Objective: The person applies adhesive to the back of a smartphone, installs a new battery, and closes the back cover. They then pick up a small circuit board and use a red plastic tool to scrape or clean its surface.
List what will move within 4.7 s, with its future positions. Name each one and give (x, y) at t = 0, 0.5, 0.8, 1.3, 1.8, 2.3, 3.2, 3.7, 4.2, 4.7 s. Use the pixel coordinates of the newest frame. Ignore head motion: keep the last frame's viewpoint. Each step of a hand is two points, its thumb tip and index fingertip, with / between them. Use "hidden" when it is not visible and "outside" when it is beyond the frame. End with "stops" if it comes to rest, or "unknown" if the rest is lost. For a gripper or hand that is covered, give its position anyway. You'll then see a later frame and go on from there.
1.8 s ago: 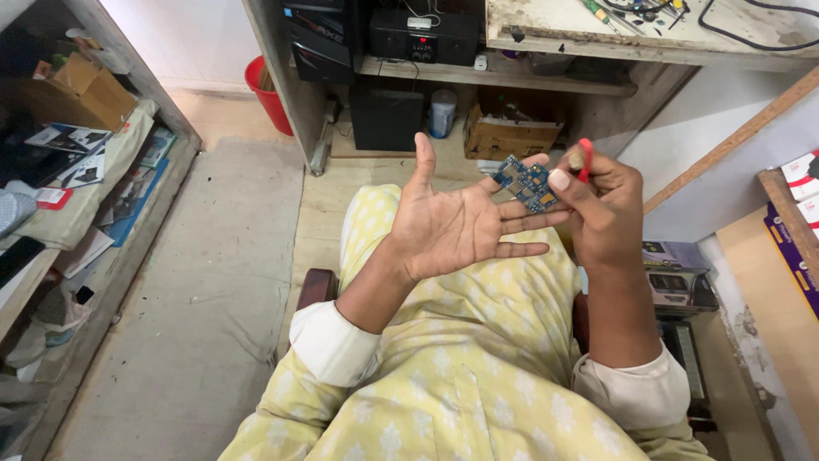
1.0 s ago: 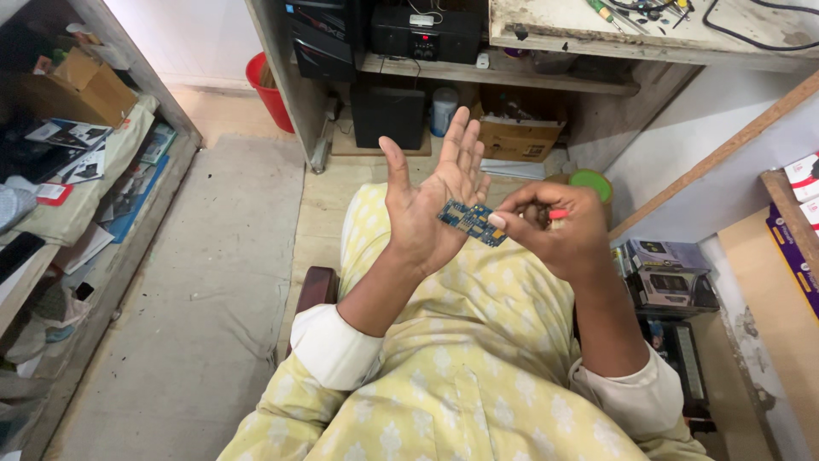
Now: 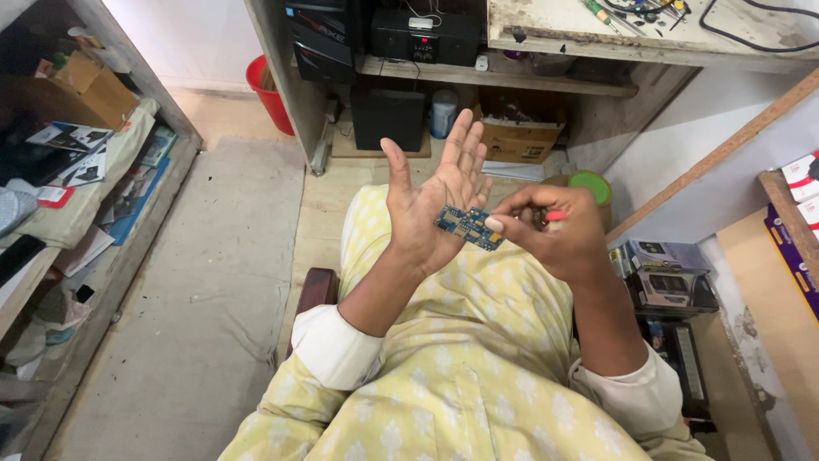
small blue circuit board: (470, 227) (506, 175) (499, 178) (487, 174) stops
red plastic tool: (555, 216) (587, 195) (577, 196) (578, 177) (569, 179) (572, 183) (573, 186) (572, 195) (564, 187) (564, 186)
left hand: (378, 145)/(469, 112) (483, 166)/(494, 164) (492, 174)/(496, 173) (475, 164)/(486, 160) stops
right hand: (496, 223)/(502, 214) (524, 182)/(530, 183) (520, 190)/(526, 190) (558, 172)/(542, 177) (559, 169)/(539, 178) (571, 163)/(542, 178) (573, 164)/(549, 184) (579, 163)/(554, 195) (557, 172)/(550, 194) (555, 175)/(548, 192)

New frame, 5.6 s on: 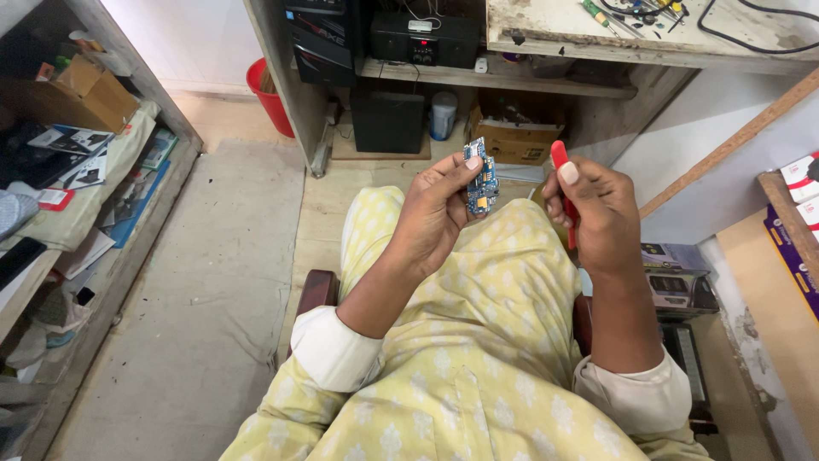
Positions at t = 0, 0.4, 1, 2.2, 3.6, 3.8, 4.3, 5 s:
small blue circuit board: (481, 177) (481, 177) (481, 177) hidden hidden hidden (494, 209) (487, 192)
red plastic tool: (568, 192) (570, 191) (569, 191) (501, 235) (513, 229) (490, 260) (553, 201) (546, 197)
left hand: (472, 158)/(477, 171) (473, 159)/(478, 172) (473, 158)/(479, 169) (481, 234)/(474, 225) (463, 251)/(462, 253) (471, 250)/(467, 252) (496, 220)/(485, 211) (486, 175)/(492, 181)
right hand: (569, 168)/(552, 193) (569, 164)/(553, 187) (567, 166)/(554, 190) (461, 240)/(478, 238) (473, 228)/(501, 239) (462, 258)/(476, 260) (524, 191)/(537, 206) (535, 197)/(537, 209)

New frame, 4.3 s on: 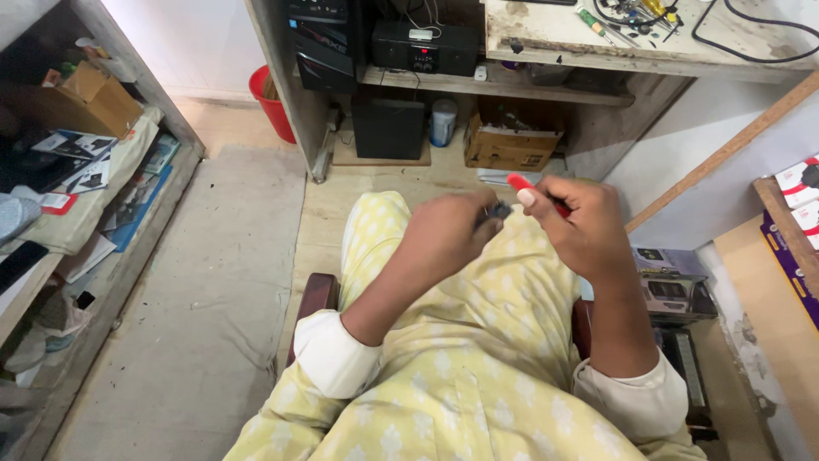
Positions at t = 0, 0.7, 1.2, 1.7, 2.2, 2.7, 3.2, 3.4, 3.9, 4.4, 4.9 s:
small blue circuit board: (494, 211) (487, 195) (495, 210) (495, 211) (498, 213) (495, 210) stops
red plastic tool: (553, 204) (545, 200) (529, 212) (537, 216) (537, 214) (561, 205) (558, 205) (549, 208) (526, 225) stops
left hand: (496, 223)/(485, 214) (486, 178)/(492, 184) (496, 194)/(506, 196) (497, 195)/(511, 195) (500, 197)/(516, 197) (496, 193)/(506, 194) (489, 181)/(499, 187) (492, 185)/(508, 184) stops
right hand: (524, 194)/(537, 209) (535, 200)/(537, 212) (526, 213)/(531, 234) (536, 214)/(533, 239) (536, 210)/(531, 238) (570, 195)/(545, 221) (571, 185)/(542, 205) (556, 200)/(531, 215) (536, 221)/(526, 244) stops

